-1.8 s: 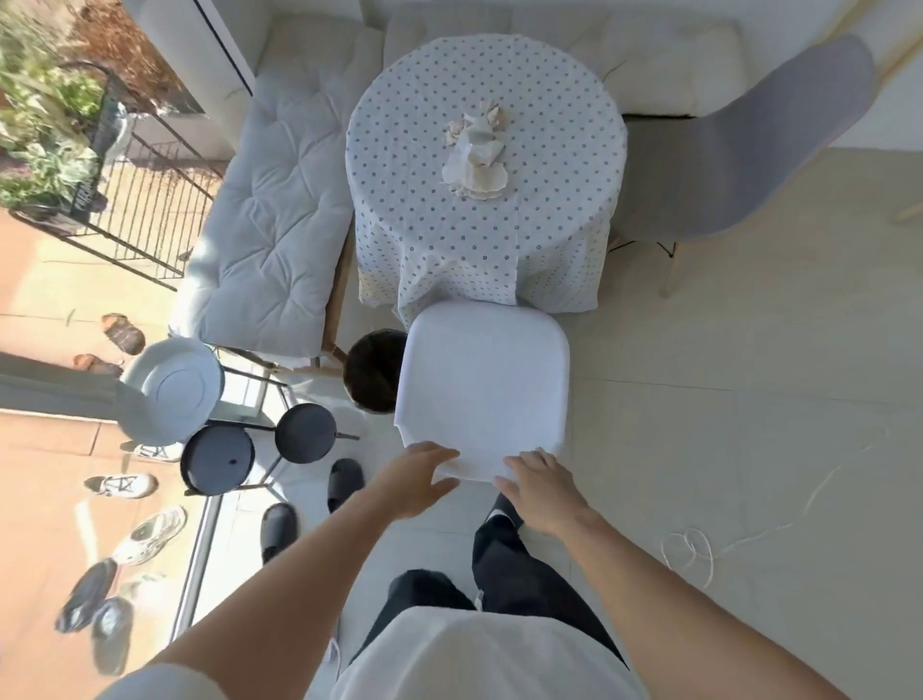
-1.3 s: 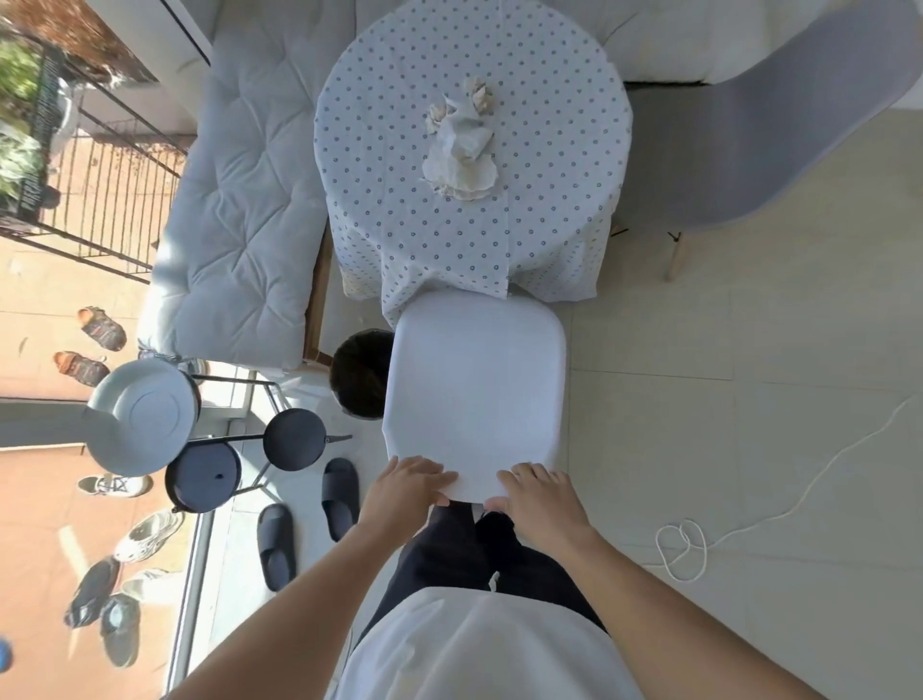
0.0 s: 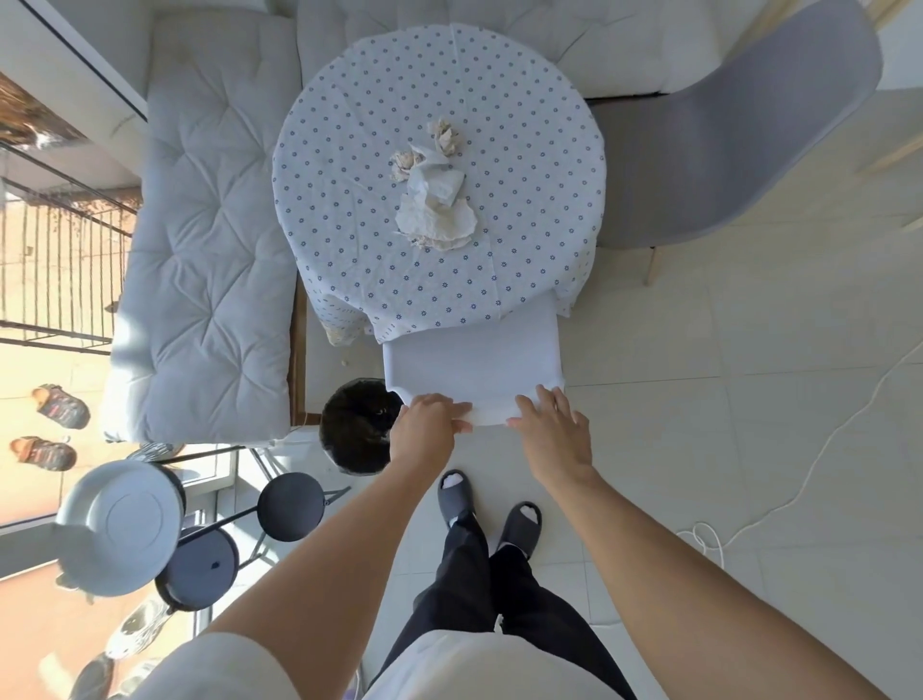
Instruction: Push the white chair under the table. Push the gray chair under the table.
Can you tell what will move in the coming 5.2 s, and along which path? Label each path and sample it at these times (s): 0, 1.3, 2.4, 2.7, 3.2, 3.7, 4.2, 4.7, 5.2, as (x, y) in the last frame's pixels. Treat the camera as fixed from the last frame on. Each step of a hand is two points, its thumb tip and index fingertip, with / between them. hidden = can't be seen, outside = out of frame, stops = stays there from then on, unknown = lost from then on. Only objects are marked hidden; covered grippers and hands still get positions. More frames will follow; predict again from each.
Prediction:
white chair: (473, 368) (524, 360) stops
gray chair: (728, 141) (728, 141) (728, 141) (728, 141) (728, 141) (728, 141) (728, 141) (721, 121) (693, 127)
left hand: (462, 416)/(468, 401) (594, 234)/(560, 208) outside/(902, 120) outside/(899, 61) outside outside/(832, 22) (922, 45)/(882, 62) (885, 51)/(843, 70) (837, 75)/(807, 85)
right hand: (520, 424)/(524, 408) (772, 284)/(805, 259) outside outside outside outside (905, 8)/(863, 18) (880, 16)/(827, 11) (842, 36)/(801, 37)

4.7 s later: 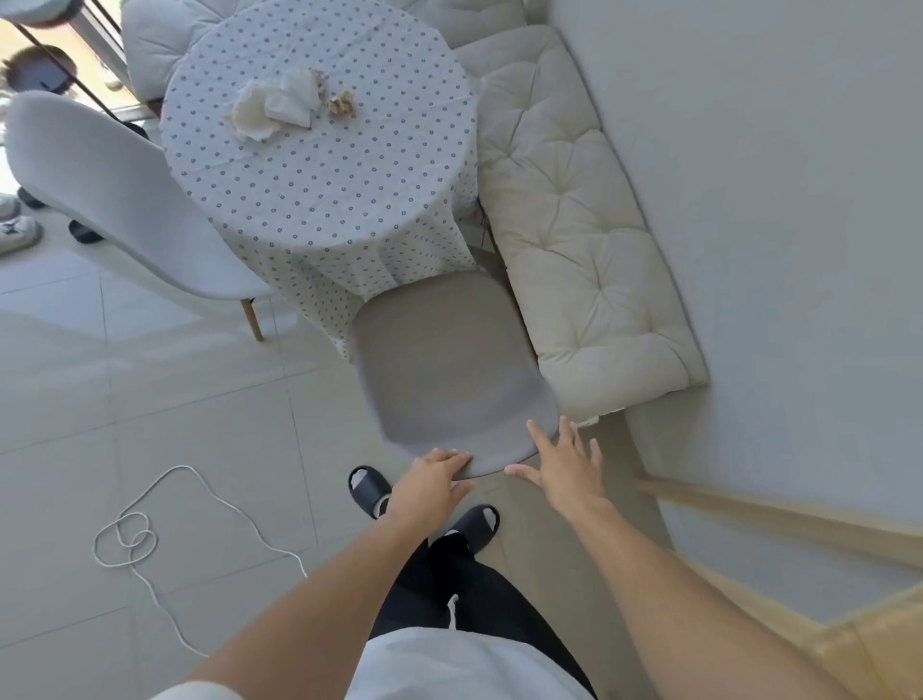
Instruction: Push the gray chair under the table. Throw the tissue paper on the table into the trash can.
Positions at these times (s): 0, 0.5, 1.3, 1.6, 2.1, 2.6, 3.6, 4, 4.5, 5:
gray chair: (450, 378) (436, 350) (413, 292) (406, 280) (382, 268) (395, 280) stops
left hand: (473, 478)/(467, 452) (439, 430)/(440, 414) (391, 333)/(399, 318) (386, 308)/(388, 299) (299, 275)/(302, 285) (35, 231)/(56, 216) outside outside outside/(113, 5) (228, 57)/(233, 61)
right hand: (508, 459)/(536, 421) (481, 423)/(490, 392) (436, 325)/(444, 307) (432, 303)/(439, 288) (368, 267)/(397, 256) (199, 182)/(241, 159) (116, 80)/(169, 92) (113, 57)/(170, 72) (198, 35)/(239, 55) (278, 70)/(304, 75)

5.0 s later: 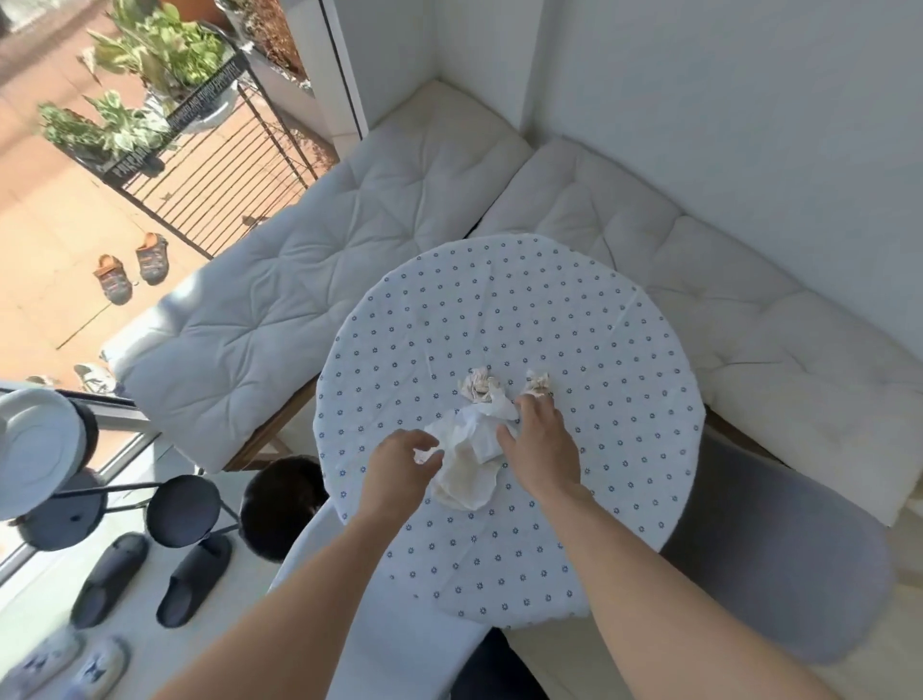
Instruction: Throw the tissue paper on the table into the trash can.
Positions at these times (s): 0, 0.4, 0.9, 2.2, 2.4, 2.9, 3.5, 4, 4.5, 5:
large cream tissue: (461, 471) (468, 478) (440, 475) (147, 585) (161, 567) (221, 547) (277, 537) (297, 516) (301, 500) (301, 500)
white tissue: (489, 420) (481, 423) (474, 418) (221, 541) (218, 541) (254, 535) (310, 532) (325, 526) (321, 501) (321, 501)
left hand: (440, 451)/(437, 445) (456, 443)/(455, 444) (415, 445)/(412, 448) outside (15, 603)/(23, 602) (117, 557)/(127, 544) (208, 539)/(220, 530) (231, 533)/(244, 520) (170, 538)/(190, 528) (22, 572)/(46, 573)
right hand: (500, 427)/(520, 408) (497, 417)/(510, 404) (504, 421)/(510, 424) (129, 626)/(131, 624) (125, 611)/(122, 610) (198, 564)/(194, 565) (266, 547)/(266, 547) (270, 544)/(276, 541) (213, 549)/(228, 540) (99, 617)/(121, 604)

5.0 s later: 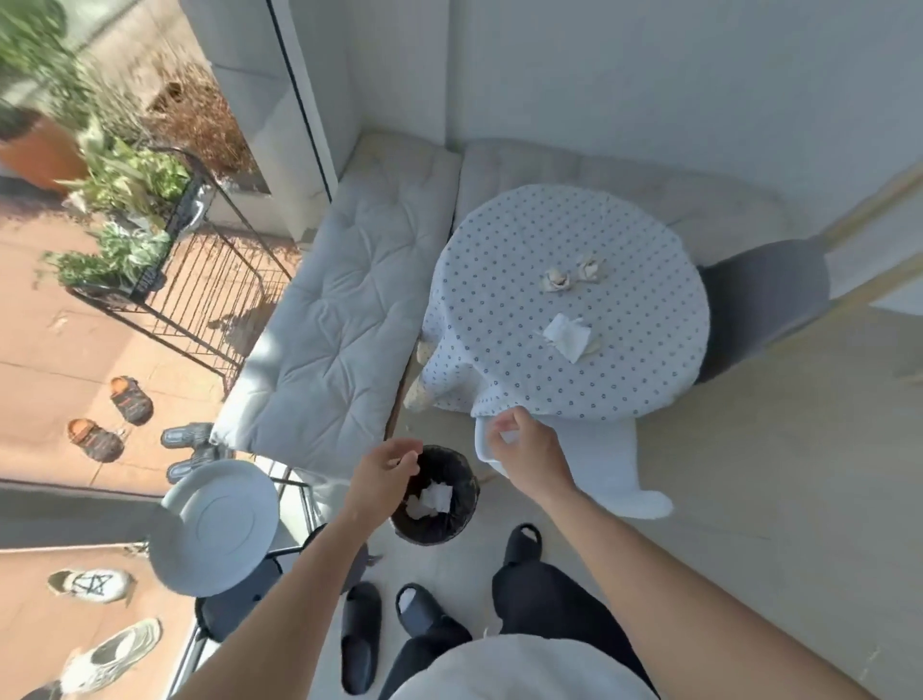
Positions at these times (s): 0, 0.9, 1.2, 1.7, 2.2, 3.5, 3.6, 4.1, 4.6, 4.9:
folded white tissue: (567, 336) (567, 336) (567, 336) (529, 332) (503, 351) (398, 513) (400, 519) (421, 516) (434, 494) (434, 494)
small off-white tissue: (590, 351) (590, 351) (590, 351) (590, 351) (542, 350) (430, 497) (435, 501) (445, 503) (437, 477) (437, 477)
left hand: (411, 455)/(425, 451) (539, 333)/(533, 332) (565, 328)/(545, 322) (530, 322)/(527, 328) (509, 338)/(503, 346) (374, 503)/(374, 508) (377, 508)/(377, 513) (399, 503)/(399, 507) (397, 503)/(395, 501) (388, 466)/(390, 467)
right hand: (494, 430)/(494, 426) (605, 347)/(609, 341) (596, 350)/(600, 339) (584, 344)/(593, 331) (561, 343)/(558, 338) (427, 485)/(428, 490) (430, 490)/(431, 494) (436, 494)/(436, 491) (426, 484)/(430, 472) (422, 435)/(424, 421)

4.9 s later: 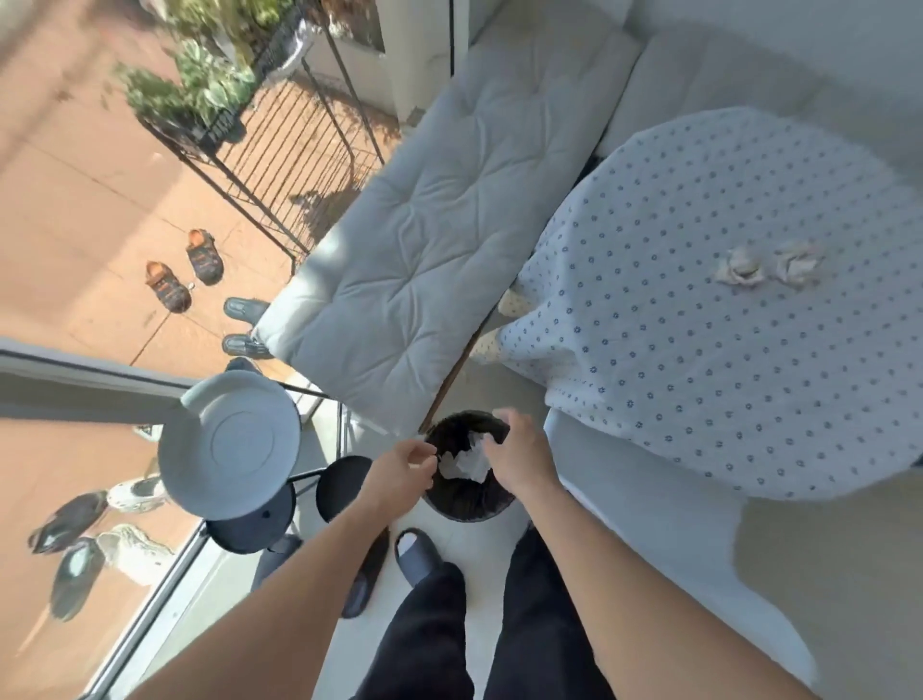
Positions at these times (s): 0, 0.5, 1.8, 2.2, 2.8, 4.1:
crumpled tissue ball: (740, 267) (740, 267) (747, 280) (725, 296) (628, 345) (415, 486)
smaller crumpled tissue ball: (796, 264) (796, 264) (790, 270) (795, 293) (753, 373) (486, 489)
left hand: (432, 460)/(434, 459) (558, 339)/(560, 341) (751, 285)/(755, 269) (738, 299)/(728, 291) (635, 351)/(615, 337) (429, 485)/(426, 490)
right hand: (487, 436)/(493, 415) (725, 331)/(736, 308) (790, 291)/(787, 271) (798, 304)/(800, 295) (754, 385)/(756, 377) (494, 496)/(491, 494)

